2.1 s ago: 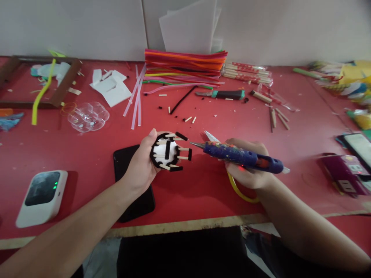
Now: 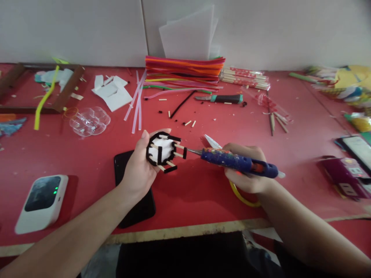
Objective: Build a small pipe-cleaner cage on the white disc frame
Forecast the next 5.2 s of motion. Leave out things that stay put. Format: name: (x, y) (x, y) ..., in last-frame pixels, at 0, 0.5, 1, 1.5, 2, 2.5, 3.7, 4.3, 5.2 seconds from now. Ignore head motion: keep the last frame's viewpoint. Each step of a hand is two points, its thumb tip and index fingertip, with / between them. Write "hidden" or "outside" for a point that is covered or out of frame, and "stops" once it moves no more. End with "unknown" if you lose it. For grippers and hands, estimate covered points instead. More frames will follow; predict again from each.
white disc frame with sticks and black pipe cleaners: (163, 151) (164, 152) (149, 141) (140, 137) (141, 137) (152, 144) (171, 158) (172, 160) (173, 161)
blue hot glue gun: (237, 162) (237, 162) (227, 149) (256, 144) stops
short black pipe-cleaner piece: hidden hidden hidden (168, 146) (167, 143) (177, 133) (196, 152) (194, 154) (194, 157)
left hand: (152, 125)/(169, 131) (153, 127)/(173, 133) (138, 128)/(161, 123) (125, 126)/(150, 118) (126, 127)/(150, 118) (138, 132)/(163, 128) (165, 136)/(178, 143) (168, 137)/(179, 144) (170, 136)/(181, 144)
right hand: (226, 169)/(226, 167) (226, 169)/(226, 168) (230, 159)/(224, 147) (274, 149)/(256, 135) (169, 144)/(166, 145) (178, 136)/(178, 132) (193, 157)/(199, 154) (191, 157)/(197, 155) (190, 158)/(196, 157)

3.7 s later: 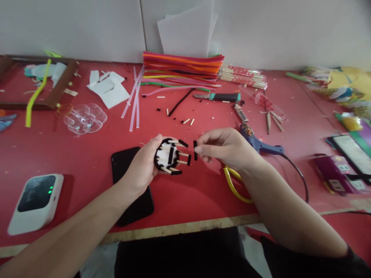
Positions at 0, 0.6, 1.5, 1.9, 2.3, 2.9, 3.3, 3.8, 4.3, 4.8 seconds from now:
white disc frame with sticks and black pipe cleaners: (170, 156) (171, 158) (171, 159) (171, 159) (172, 159) (169, 156) (169, 156) (170, 156) (174, 161) (175, 162)
short black pipe-cleaner piece: (195, 151) (193, 152) (193, 155) (192, 156) (193, 156) (191, 151) (190, 151) (192, 152) (195, 159) (197, 160)
left hand: (163, 134)/(177, 141) (167, 135)/(177, 142) (169, 135)/(180, 142) (170, 135)/(182, 143) (167, 134)/(182, 144) (160, 130)/(175, 139) (161, 129)/(176, 138) (164, 129)/(178, 138) (171, 132)/(182, 141) (171, 134)/(183, 141)
right hand: (191, 155)/(197, 152) (189, 155)/(195, 153) (188, 156)/(195, 155) (188, 156)/(195, 155) (192, 152)/(197, 153) (190, 153)/(199, 160) (188, 157)/(200, 161) (194, 151)/(200, 159) (193, 154)/(196, 152) (192, 157)/(198, 155)

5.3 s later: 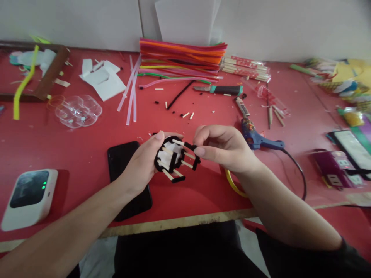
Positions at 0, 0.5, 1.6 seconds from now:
white disc frame with sticks and black pipe cleaners: (174, 157) (172, 155) (166, 150)
short black pipe-cleaner piece: (197, 155) (193, 155) (187, 146)
left hand: (172, 130)/(181, 137) (160, 136)/(176, 131) (155, 122)/(172, 128)
right hand: (191, 152)/(199, 151) (191, 156)/(200, 149) (201, 150)/(199, 136)

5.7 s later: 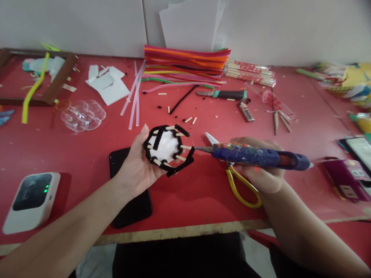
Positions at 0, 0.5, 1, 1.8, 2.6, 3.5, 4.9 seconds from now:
white disc frame with sticks and black pipe cleaners: (166, 148) (166, 148) (165, 148) (118, 123) (155, 141) (171, 152) (173, 155)
blue hot glue gun: (255, 157) (254, 157) (251, 149) (247, 140) (251, 141) stops
short black pipe-cleaner piece: hidden hidden hidden (166, 143) (185, 111) (201, 150) (200, 154)
left hand: (148, 124)/(172, 129) (149, 124)/(172, 130) (148, 124)/(172, 127) (110, 114)/(136, 103) (137, 118)/(164, 130) (160, 124)/(183, 133) (161, 127)/(183, 137)

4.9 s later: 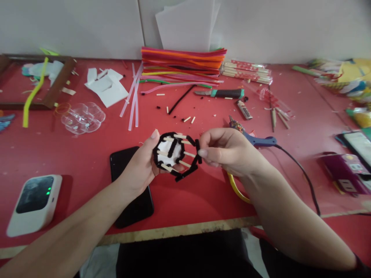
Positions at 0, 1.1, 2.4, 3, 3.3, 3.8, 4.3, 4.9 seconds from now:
white disc frame with sticks and black pipe cleaners: (173, 154) (174, 155) (169, 150) (154, 121) (167, 131) (168, 135) (172, 142) (180, 148)
blue hot glue gun: (248, 137) (248, 137) (248, 137) (248, 137) (253, 140) (273, 127) (275, 127) hidden
short black pipe-cleaner piece: (198, 151) (198, 153) (192, 144) hidden hidden hidden hidden hidden
left hand: (160, 127)/(182, 136) (163, 127)/(182, 133) (157, 127)/(178, 135) (149, 127)/(151, 125) (155, 134)/(168, 120) (149, 136)/(163, 139) (155, 144)/(168, 106) (166, 145)/(178, 125)
right hand: (194, 155)/(205, 155) (193, 157)/(205, 157) (222, 122)/(222, 135) (269, 143)/(265, 130) (259, 146)/(255, 131) (268, 139)/(267, 123) (261, 141)/(268, 126) (274, 131)/(280, 132)

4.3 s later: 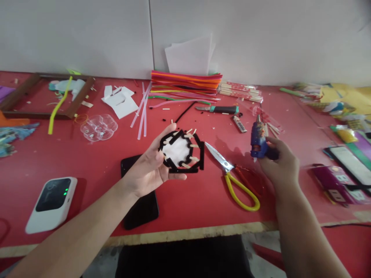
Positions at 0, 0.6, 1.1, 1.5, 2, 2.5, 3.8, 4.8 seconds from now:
blue hot glue gun: (260, 141) (282, 138) (252, 148) (237, 154) (237, 156) (237, 155) (236, 153) (239, 153)
left hand: (168, 151)/(176, 121) (175, 153)/(183, 137) (174, 144)/(177, 150) (169, 141)/(176, 138) (174, 143)/(179, 140) (175, 143)/(179, 140) (170, 141)/(178, 136) (163, 140)/(176, 145)
right hand: (255, 153)/(261, 139) (264, 144)/(269, 145) (235, 152)/(236, 147) (226, 159)/(227, 158) (226, 161)/(226, 159) (227, 161)/(227, 160) (229, 158)/(229, 157) (226, 157)/(229, 158)

